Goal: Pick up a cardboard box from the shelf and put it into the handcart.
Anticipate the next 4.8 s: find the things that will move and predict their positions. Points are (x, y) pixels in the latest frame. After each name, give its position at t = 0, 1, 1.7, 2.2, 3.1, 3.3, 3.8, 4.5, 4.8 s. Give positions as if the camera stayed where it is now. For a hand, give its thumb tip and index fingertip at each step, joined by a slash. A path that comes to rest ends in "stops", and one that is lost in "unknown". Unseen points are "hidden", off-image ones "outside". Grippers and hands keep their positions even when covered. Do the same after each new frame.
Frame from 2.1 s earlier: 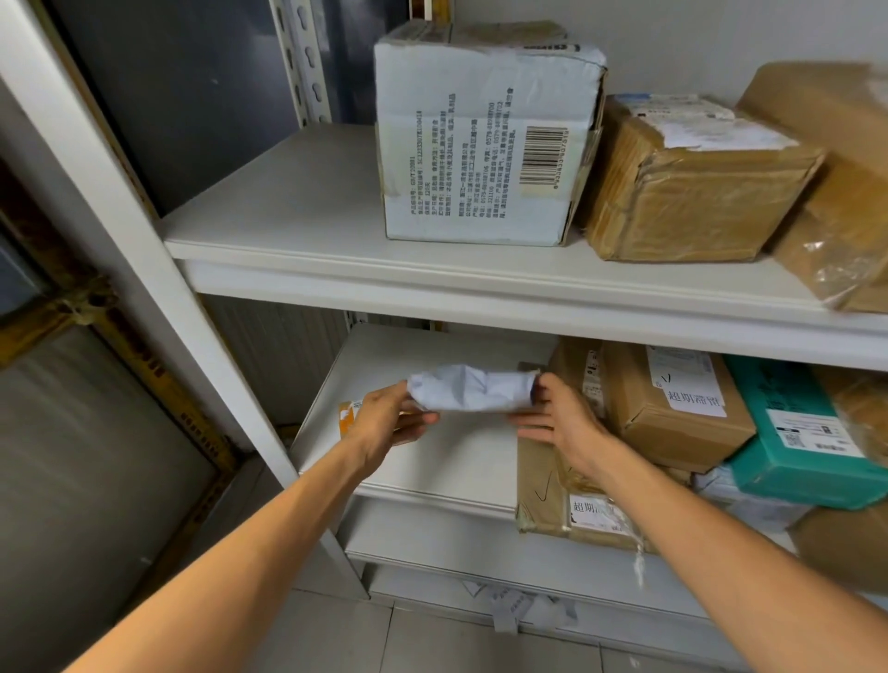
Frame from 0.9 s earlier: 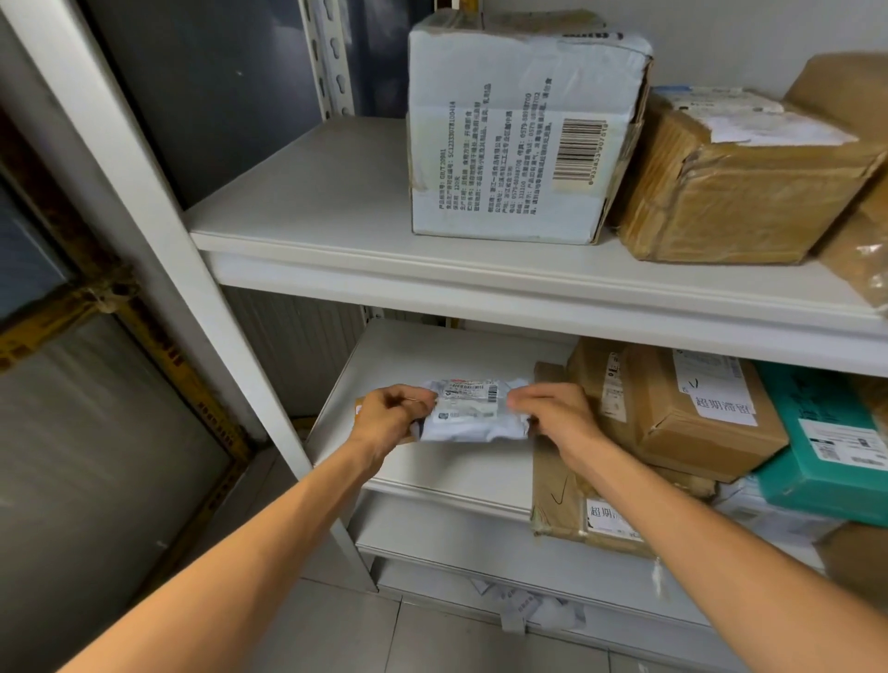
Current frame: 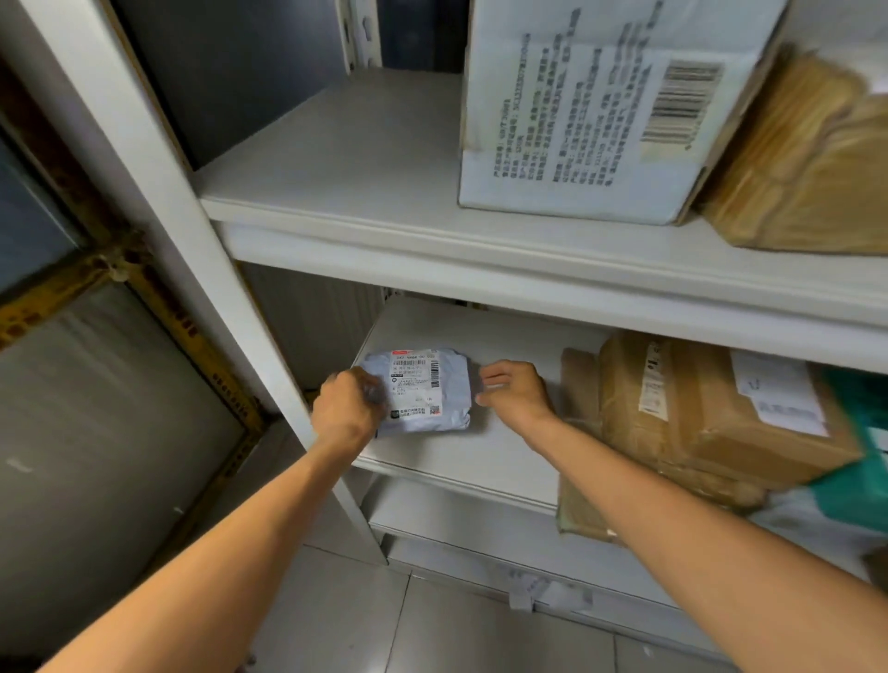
small brown box with long white label: (760, 412) (760, 412) (760, 412) (739, 427) (758, 550) (802, 651) outside hidden hidden
left hand: (378, 395)/(377, 387) (707, 469)/(703, 423) (807, 435)/(741, 408) (745, 524)/(695, 415) outside/(717, 544) outside/(734, 639) outside unknown
right hand: (480, 403)/(482, 375) outside (821, 441)/(830, 430) (798, 547)/(815, 435) outside/(848, 537) outside outside unknown

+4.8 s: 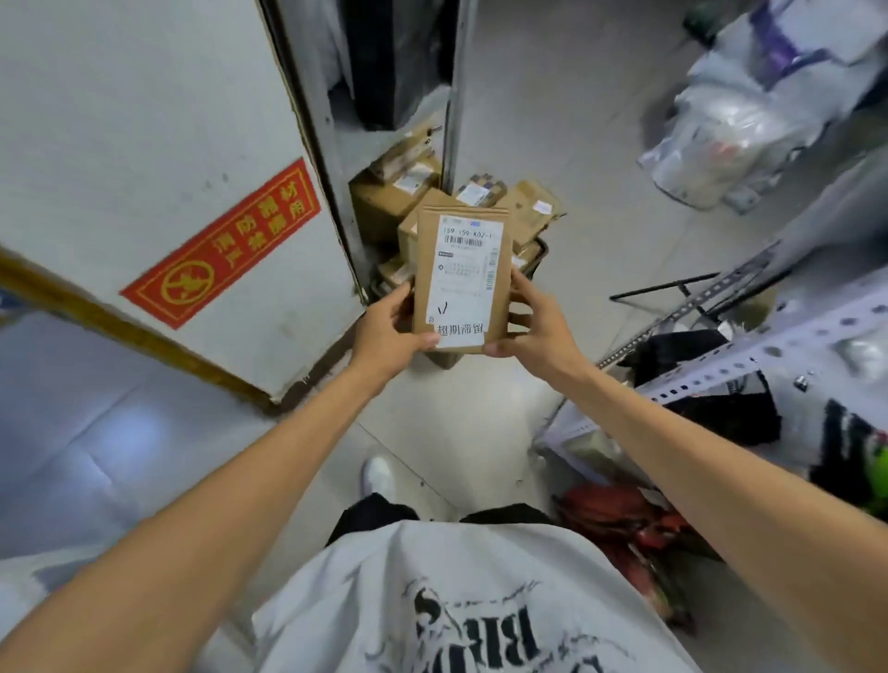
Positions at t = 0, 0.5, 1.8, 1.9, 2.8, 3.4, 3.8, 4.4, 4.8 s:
small brown box with long white label: (462, 279) (494, 161) (488, 226) (485, 227) (487, 224) (485, 224) (485, 224) (485, 224) hidden
left hand: (439, 344)/(420, 279) (459, 200)/(456, 154) (466, 232)/(470, 215) (464, 234)/(467, 216) (468, 225)/(474, 217) (529, 99)/(538, 97) outside (685, 109)/(710, 113) (716, 271)/(749, 287)
right hand: (485, 355)/(501, 265) (494, 218)/(529, 159) (490, 250)/(508, 234) (487, 251)/(504, 235) (487, 247)/(506, 244) (579, 135)/(582, 123) (634, 8)/outside (686, 143)/(726, 159) (689, 317)/(751, 364)

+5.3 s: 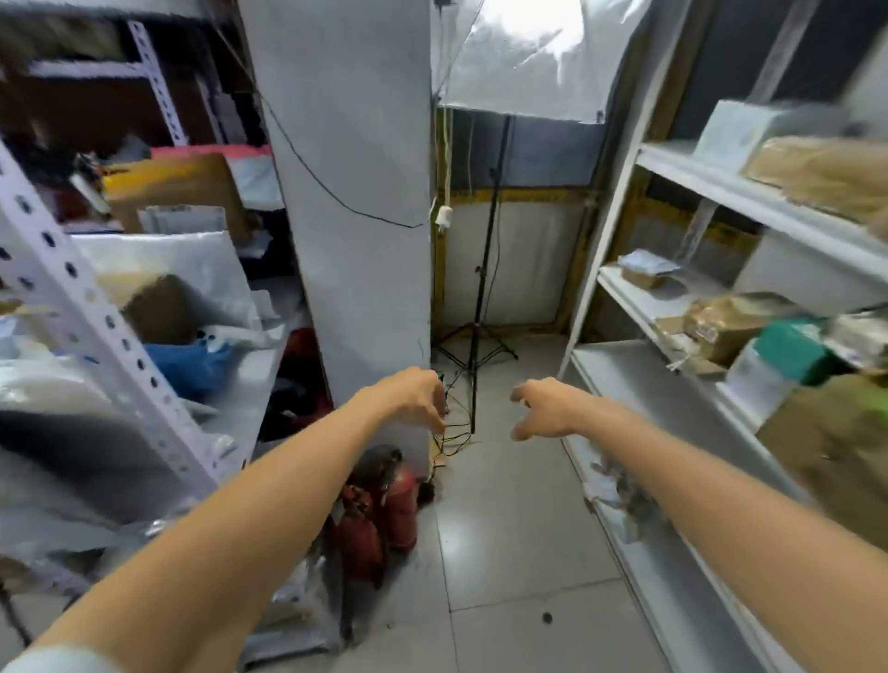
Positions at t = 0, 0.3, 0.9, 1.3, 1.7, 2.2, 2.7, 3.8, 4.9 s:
taped brown box numbered 0038: (734, 323) (734, 323) (734, 323) (734, 323) (734, 323) (750, 319) (748, 336) (718, 332) (696, 306)
left hand: (443, 433)/(439, 413) (550, 382)/(546, 364) (625, 317)/(631, 308) (644, 304)/(651, 301) (674, 295)/(681, 292) (706, 300)/(706, 297) (715, 313)/(718, 313) (700, 305)/(703, 311) (664, 280)/(676, 266)
right hand: (508, 432)/(512, 393) (612, 393)/(617, 361) (677, 346)/(691, 332) (720, 333)/(721, 332) (727, 315)/(735, 312) (728, 311)/(756, 311) (725, 312)/(764, 332) (703, 315)/(754, 326) (683, 304)/(719, 306)

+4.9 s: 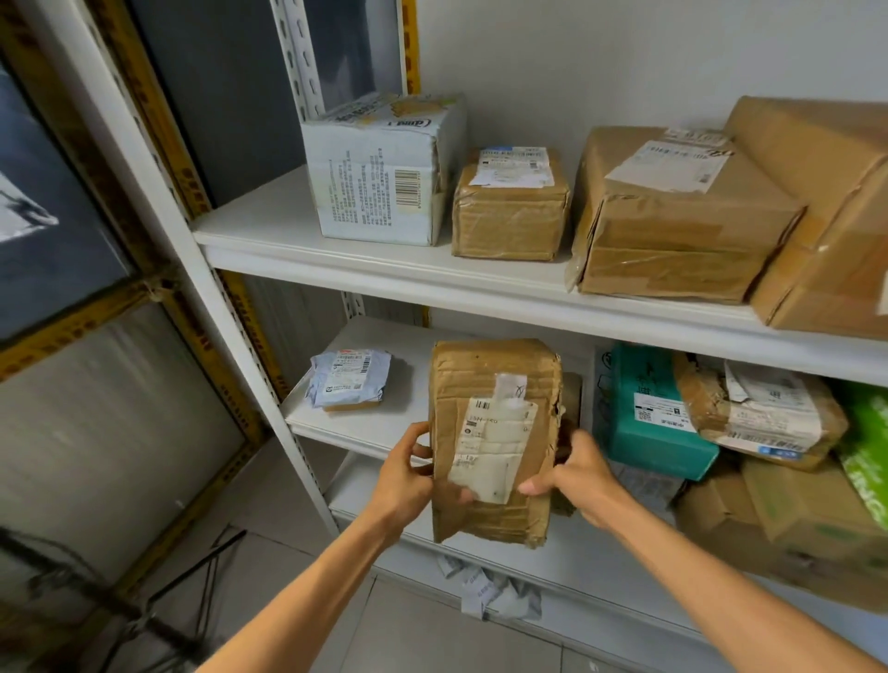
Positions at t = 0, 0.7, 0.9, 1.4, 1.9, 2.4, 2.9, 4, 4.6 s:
taped brown box numbered 0038: (493, 440) (475, 424) (464, 421) (463, 420) (472, 396) (438, 393) (415, 384) (408, 390) (407, 388)
flat brown parcel tied with white straps: (570, 409) (570, 409) (570, 409) (570, 409) (570, 409) (570, 409) (570, 409) (570, 409) (518, 419)
left hand: (478, 492)/(450, 431) (451, 432)/(450, 427) (430, 431)/(454, 433) (423, 360)/(452, 381) (453, 353)/(456, 373) (410, 381)/(392, 377) (390, 383)/(381, 376) (412, 414)/(402, 381) (455, 478)/(444, 467)
right hand: (519, 492)/(539, 442) (510, 452)/(529, 391) (503, 445)/(513, 379) (504, 435)/(512, 390) (503, 356)/(502, 353) (456, 388)/(475, 382) (426, 402)/(447, 385) (488, 441)/(512, 414) (555, 491)/(565, 479)

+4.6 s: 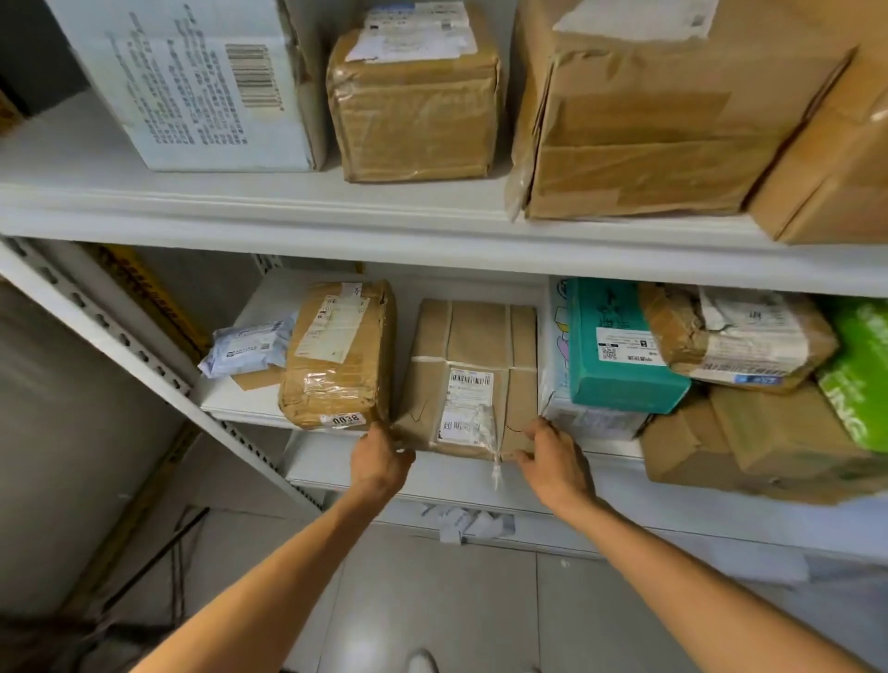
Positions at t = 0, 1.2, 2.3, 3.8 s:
flat brown parcel tied with white straps: (469, 377) (467, 429) (460, 515) outside
left hand: (408, 447)/(394, 435) (402, 488)/(397, 448) (406, 530)/(395, 490) outside
right hand: (518, 445)/(527, 429) (525, 498)/(540, 456) (521, 539)/(541, 501) outside

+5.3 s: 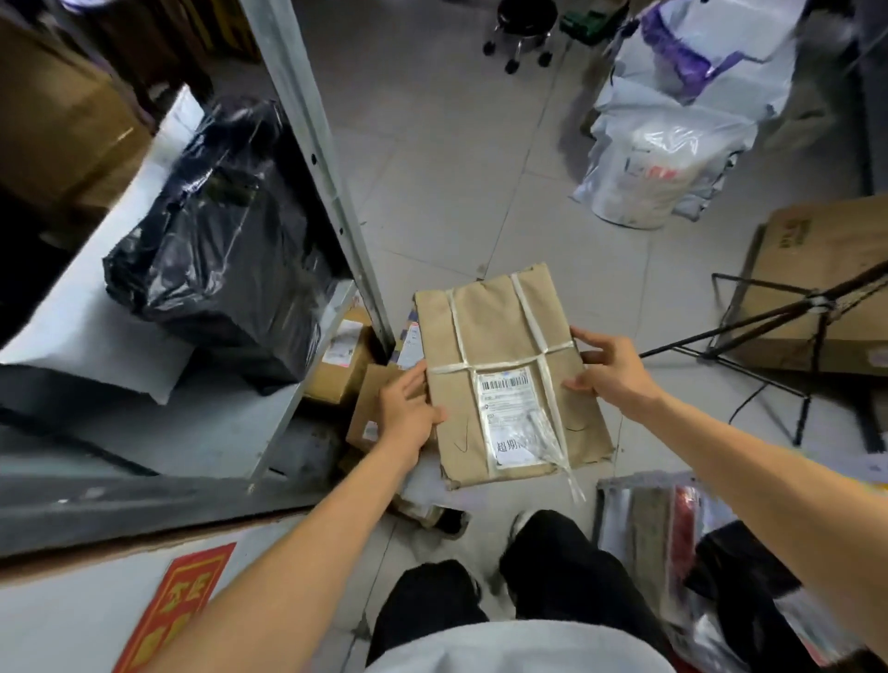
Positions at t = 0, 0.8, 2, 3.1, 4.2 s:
flat brown parcel tied with white straps: (511, 375) (477, 317) (458, 324) (469, 341) hidden
left hand: (444, 415)/(427, 361) (466, 356)/(443, 348) (437, 341)/(428, 327) (437, 334)/(430, 294) unknown
right hand: (575, 387)/(569, 332) (507, 296)/(480, 277) (471, 302)/(457, 292) (518, 324)/(500, 282) unknown

